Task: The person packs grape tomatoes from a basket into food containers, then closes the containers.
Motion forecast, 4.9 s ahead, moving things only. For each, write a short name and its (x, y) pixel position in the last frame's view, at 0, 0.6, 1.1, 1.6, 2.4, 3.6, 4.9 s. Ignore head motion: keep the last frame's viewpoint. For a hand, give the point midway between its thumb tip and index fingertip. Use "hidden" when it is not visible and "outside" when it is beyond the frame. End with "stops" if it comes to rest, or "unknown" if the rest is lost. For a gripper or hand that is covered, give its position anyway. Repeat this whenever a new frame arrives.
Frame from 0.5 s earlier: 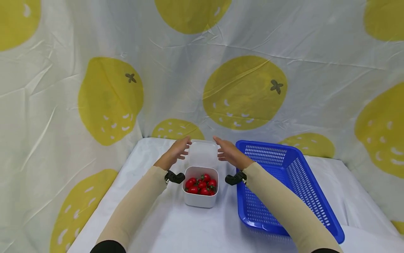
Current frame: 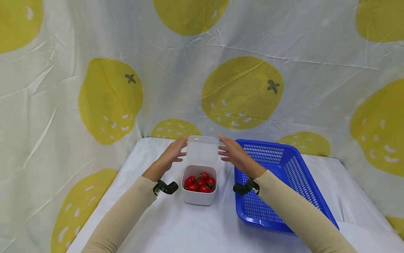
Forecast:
translucent plastic container lid: (203, 150) (202, 152) (201, 159) (199, 171) (199, 177) stops
left hand: (191, 138) (188, 144) (184, 154) (183, 164) (185, 175) (196, 176) (196, 176)
right hand: (224, 138) (228, 144) (228, 156) (226, 171) (222, 179) (213, 178) (214, 180)

